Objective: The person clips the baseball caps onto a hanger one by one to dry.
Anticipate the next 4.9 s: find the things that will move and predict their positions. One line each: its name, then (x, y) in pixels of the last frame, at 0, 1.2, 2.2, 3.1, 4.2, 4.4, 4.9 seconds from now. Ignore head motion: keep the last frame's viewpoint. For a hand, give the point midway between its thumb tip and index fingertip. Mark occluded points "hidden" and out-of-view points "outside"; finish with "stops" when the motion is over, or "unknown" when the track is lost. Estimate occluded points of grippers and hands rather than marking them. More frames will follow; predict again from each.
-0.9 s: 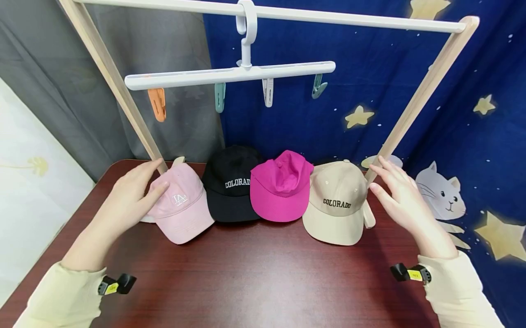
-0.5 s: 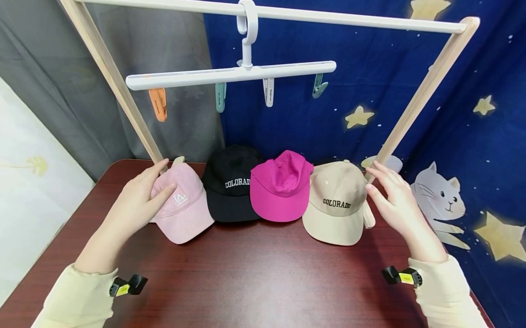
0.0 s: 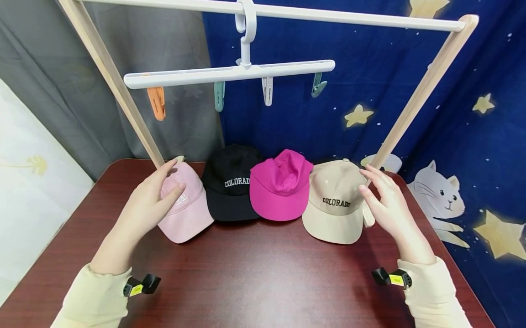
left hand: (176, 172) (198, 173) (217, 169) (230, 175) (240, 184) (241, 184) (246, 187)
right hand: (357, 178) (345, 180) (333, 175) (322, 179) (306, 189) stops

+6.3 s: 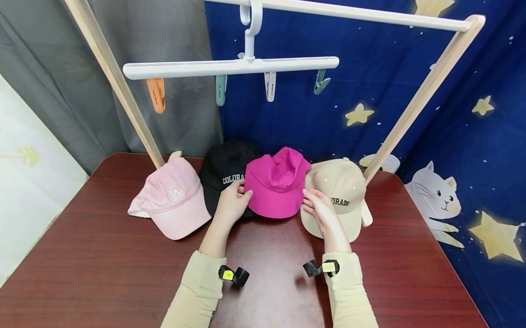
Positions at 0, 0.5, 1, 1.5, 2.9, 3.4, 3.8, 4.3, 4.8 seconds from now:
magenta baseball cap: (276, 183) (277, 184) (277, 185) (277, 183) (278, 176) (280, 175) (281, 173) (282, 166) (284, 160)
left hand: (243, 186) (243, 187) (244, 188) (244, 187) (244, 176) (245, 175) (246, 175) (246, 168) (248, 161)
right hand: (301, 191) (299, 195) (298, 195) (298, 195) (300, 185) (302, 183) (303, 181) (305, 174) (307, 167)

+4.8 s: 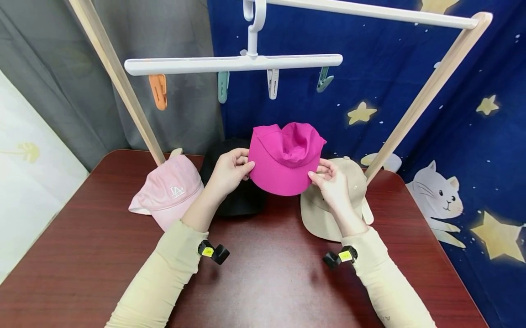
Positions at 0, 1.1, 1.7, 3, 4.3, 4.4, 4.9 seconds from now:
magenta baseball cap: (285, 159) (285, 150) (284, 147) (282, 150) stops
right hand: (309, 166) (309, 159) (317, 141) (295, 91) (273, 77) stops

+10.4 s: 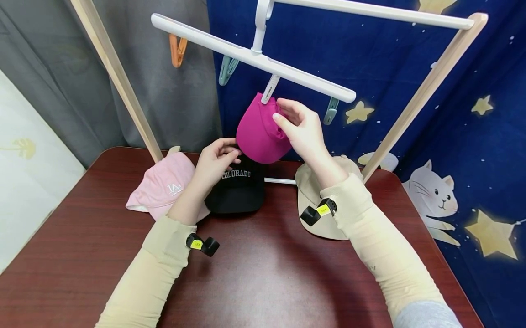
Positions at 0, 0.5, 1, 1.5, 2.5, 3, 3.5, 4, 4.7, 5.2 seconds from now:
left hand: (233, 147) (218, 152) (207, 159) (200, 166) (199, 177) (203, 179) (207, 178) (212, 178) (211, 176) (205, 174)
right hand: (271, 106) (277, 118) (286, 132) (291, 151) (279, 180) (270, 189) (263, 190) (260, 193) stops

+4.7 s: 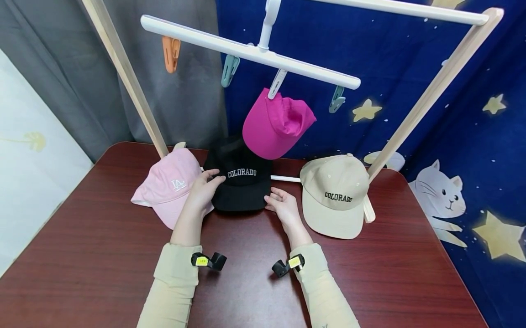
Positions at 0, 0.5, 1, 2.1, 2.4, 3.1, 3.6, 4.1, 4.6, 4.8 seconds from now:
black Colorado baseball cap: (238, 174) (241, 174) (242, 174) (231, 175) (228, 173) (219, 170) (214, 167) (208, 165) (203, 164) (202, 163)
left hand: (216, 173) (209, 171) (207, 174) (196, 179) (193, 178) (183, 174) (177, 172) (169, 168) (161, 165) (160, 165)
right hand: (263, 193) (264, 193) (265, 192) (258, 193) (256, 191) (249, 190) (246, 189) (241, 190) stops

